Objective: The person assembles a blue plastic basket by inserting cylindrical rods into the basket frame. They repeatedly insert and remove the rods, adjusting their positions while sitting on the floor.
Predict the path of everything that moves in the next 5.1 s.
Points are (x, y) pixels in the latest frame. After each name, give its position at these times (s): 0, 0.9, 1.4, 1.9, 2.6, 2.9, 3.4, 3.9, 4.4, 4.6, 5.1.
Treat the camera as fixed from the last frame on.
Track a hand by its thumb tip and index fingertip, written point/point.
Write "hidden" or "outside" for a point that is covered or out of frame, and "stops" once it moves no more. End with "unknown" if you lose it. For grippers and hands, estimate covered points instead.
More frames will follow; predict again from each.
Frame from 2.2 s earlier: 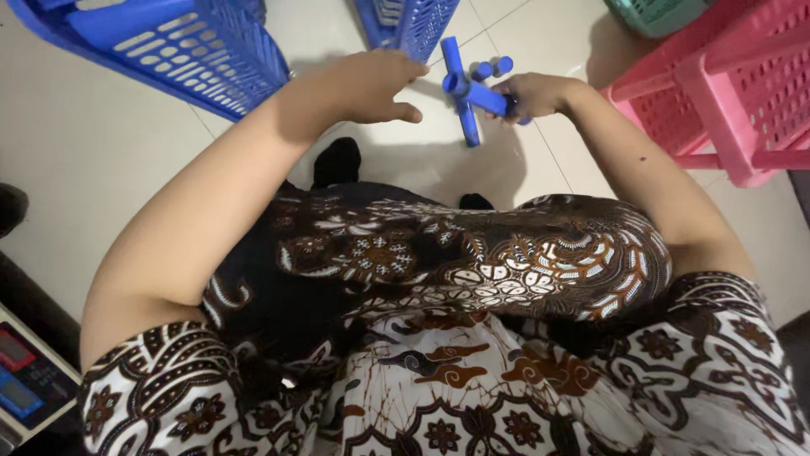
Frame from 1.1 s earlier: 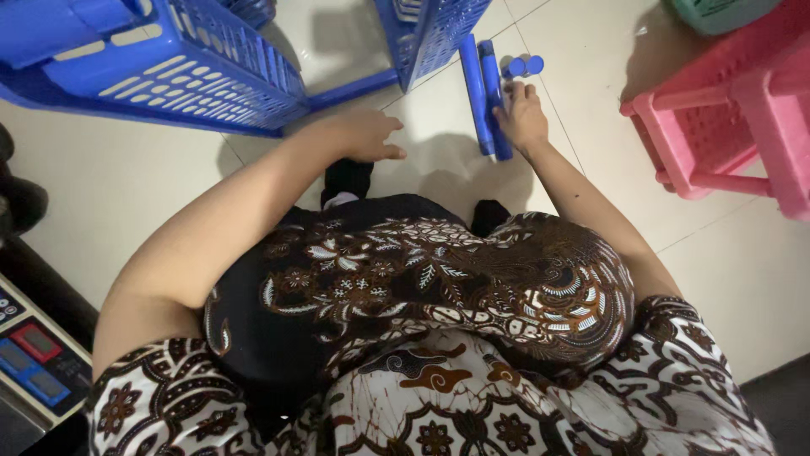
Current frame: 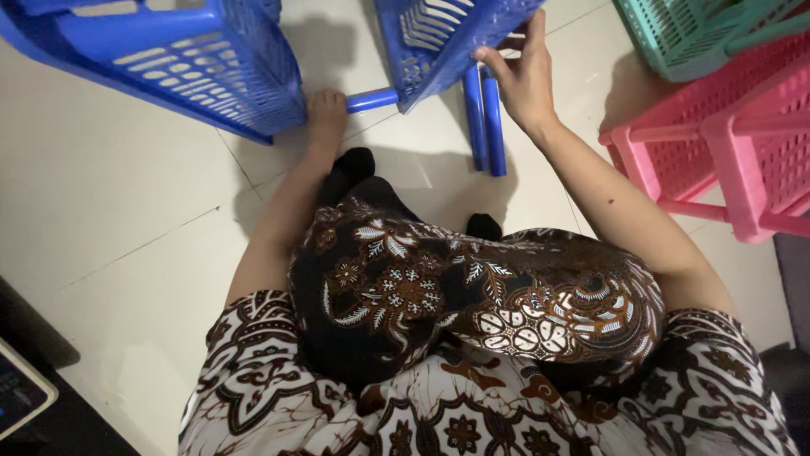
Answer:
large blue dish basket: (177, 61) (228, 69) (227, 82) (230, 57) (258, 37) (266, 33) (264, 32) (271, 31) stops
shallow blue dish basket: (445, 38) (452, 39) (457, 44) (456, 34) outside outside outside stops
blue plastic rod: (354, 103) (365, 100) (367, 77) (362, 64) (360, 63) (386, 61) (378, 64) (385, 60) (386, 68) (387, 60) (388, 75)
blue plastic rod: hidden (337, 40) (367, 91) (353, 115) stops
left hand: (339, 106)/(337, 97) (356, 115)/(347, 89) (360, 91)/(345, 65) (322, 51)/(306, 10) outside outside outside outside outside outside outside
right hand: (477, 48)/(512, 11) (474, 103)/(475, 61) (493, 81)/(491, 33) (503, 63)/(501, 18) (329, 100)/(338, 77) (336, 81)/(341, 71) (341, 106)/(358, 96) (342, 60)/(342, 48) (353, 77)/(351, 61) (351, 53)/(346, 41) (356, 76)/(358, 64)

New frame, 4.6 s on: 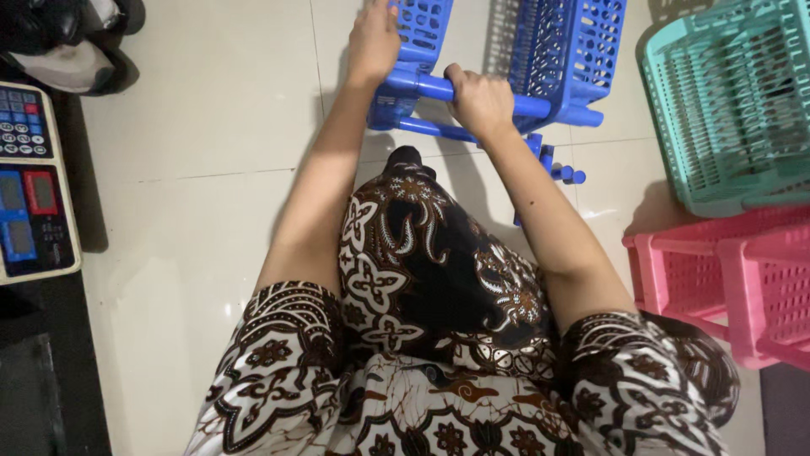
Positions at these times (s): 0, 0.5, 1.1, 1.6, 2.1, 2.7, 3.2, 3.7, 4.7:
large blue dish basket: (413, 44) (413, 42) (409, 41) (405, 43) (396, 47) (394, 50) (399, 56) (423, 50) (404, 37)
shallow blue dish basket: (572, 53) (573, 57) (574, 51) (573, 56) (562, 57) (564, 60) (556, 62) (572, 66) (559, 73)
left hand: (392, 9)/outside (393, 14)/outside (392, 9)/outside (388, 10)/outside (378, 6)/(372, 6) (370, 7)/(364, 6) (376, 11)/(374, 14) (424, 28)/(427, 13) (505, 117)/(488, 108)
right hand: (451, 87)/(450, 77) (448, 106)/(452, 97) (455, 107)/(461, 94) (454, 121)/(458, 114) (454, 108)/(461, 98) (466, 105)/(475, 95) (460, 108)/(470, 100) (505, 88)/(515, 78) (538, 63)/(567, 40)

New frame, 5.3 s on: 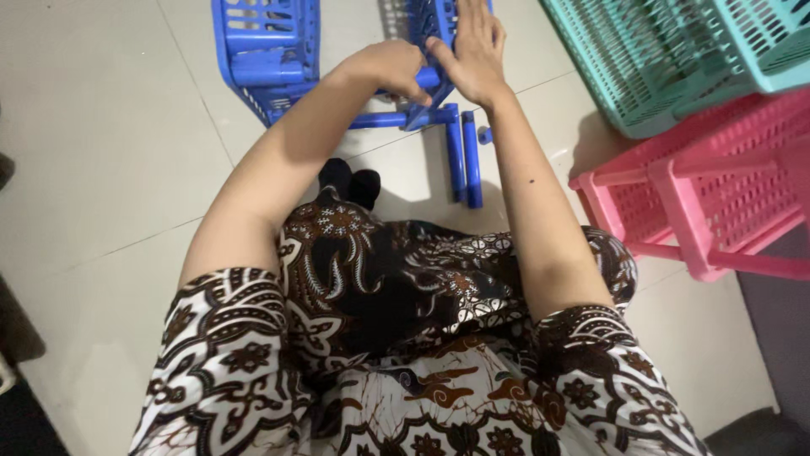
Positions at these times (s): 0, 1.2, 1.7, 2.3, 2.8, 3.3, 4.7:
shallow blue dish basket: (443, 38) (451, 50) (451, 50) hidden hidden (440, 89) (460, 41)
blue plastic rod: (380, 84) (373, 94) (412, 66) (456, 112) (479, 136) (486, 136) (487, 143)
left hand: (426, 105)/(411, 90) (413, 106)/(404, 85) (441, 84)/(417, 68) unknown
right hand: (432, 46)/outside (435, 42)/outside (472, 30)/(470, 21) (479, 83)/(491, 86) (477, 174)/(482, 180) (476, 173)/(486, 175) (467, 105)/(458, 109)

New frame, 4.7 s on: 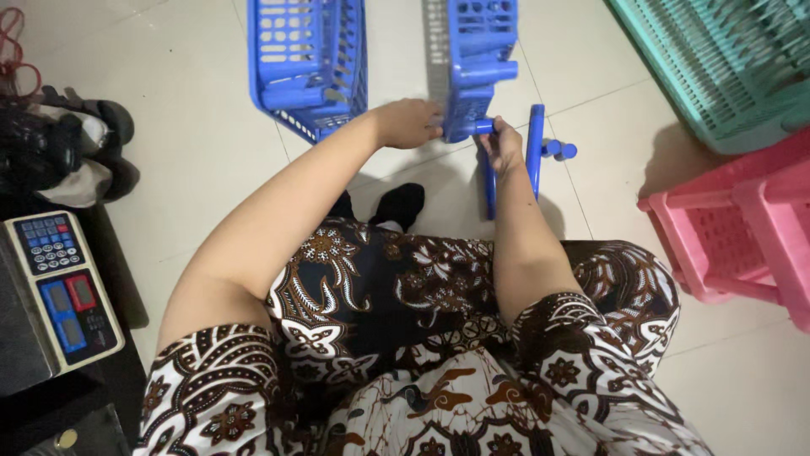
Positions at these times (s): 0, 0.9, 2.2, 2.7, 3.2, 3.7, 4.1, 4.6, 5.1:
shallow blue dish basket: (478, 53) (431, 41) (398, 25) (397, 22) (406, 26) (404, 26) (404, 25) (409, 31) (402, 27)
small blue plastic cap: (505, 70) hidden (441, 37) (440, 38) (444, 41) (441, 47) (440, 40) (446, 43) (438, 43)
left hand: (437, 134)/(441, 115) (397, 57)/(374, 23) (427, 78)/(413, 50) (427, 80)/(414, 54) (429, 83)/(416, 58) stops
right hand: (498, 114)/(488, 118) (450, 26)/(464, 28) (424, 42)/(437, 25) (420, 49)/(440, 33) (424, 50)/(449, 31) (431, 64)/(435, 35) (424, 57)/(438, 32) (430, 57)/(449, 31) (430, 66)/(433, 26)

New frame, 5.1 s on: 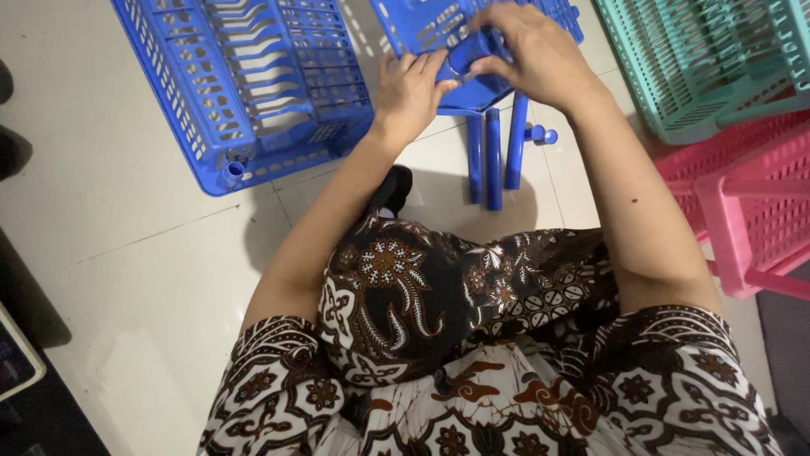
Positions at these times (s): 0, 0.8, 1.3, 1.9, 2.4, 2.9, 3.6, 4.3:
shallow blue dish basket: (473, 35) (471, 31) (472, 33) (474, 31) (471, 34) (484, 59) (471, 63) (485, 56)
small blue plastic cap: (486, 43) (489, 36) (493, 34) (494, 36) (504, 43) (538, 112) (553, 143) (534, 156)
left hand: (453, 85)/(444, 53) (453, 84)/(443, 51) (453, 84)/(443, 53) (454, 84)/(443, 51) (456, 84)/(444, 53) (458, 83)/(445, 50) (453, 74)/(441, 40) (431, 74)/(424, 41)
right hand: (474, 69)/(481, 23) (469, 56)/(490, 26) (470, 62)/(488, 27) (466, 58)/(486, 21) (503, 57)/(487, 42) (600, 31)/(600, 31) (549, 146)/(562, 136) (569, 66)/(590, 59)

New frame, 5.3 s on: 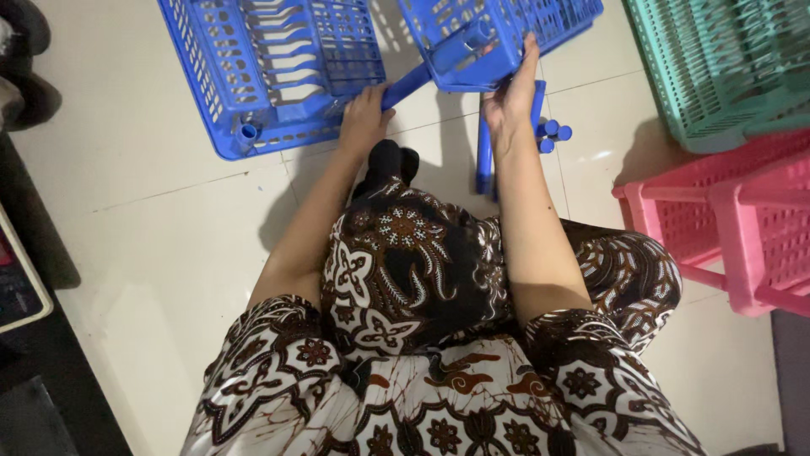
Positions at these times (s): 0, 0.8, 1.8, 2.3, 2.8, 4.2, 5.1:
large blue dish basket: (278, 66) (288, 107) (341, 148) (388, 94) (497, 46) (456, 32) (476, 46)
shallow blue dish basket: (496, 32) (364, 40) (301, 48) (279, 37) (273, 36) (293, 43) (284, 46)
blue plastic rod: (395, 91) hidden hidden (403, 63) (406, 40) (406, 72) (386, 73)
left hand: (394, 111)/(387, 81) (391, 118)/(382, 101) (282, 114)/(290, 111) (277, 83)/(286, 75) (323, 96)/(326, 80) (452, 98)/(434, 56) (438, 66)/(419, 62)
right hand: (534, 33)/(508, 36) (463, 14)/outside (385, 143)/(381, 117) (402, 80)/(401, 44) (413, 52)/(397, 19) (485, 24)/(494, 17) (515, 15)/(520, 8)

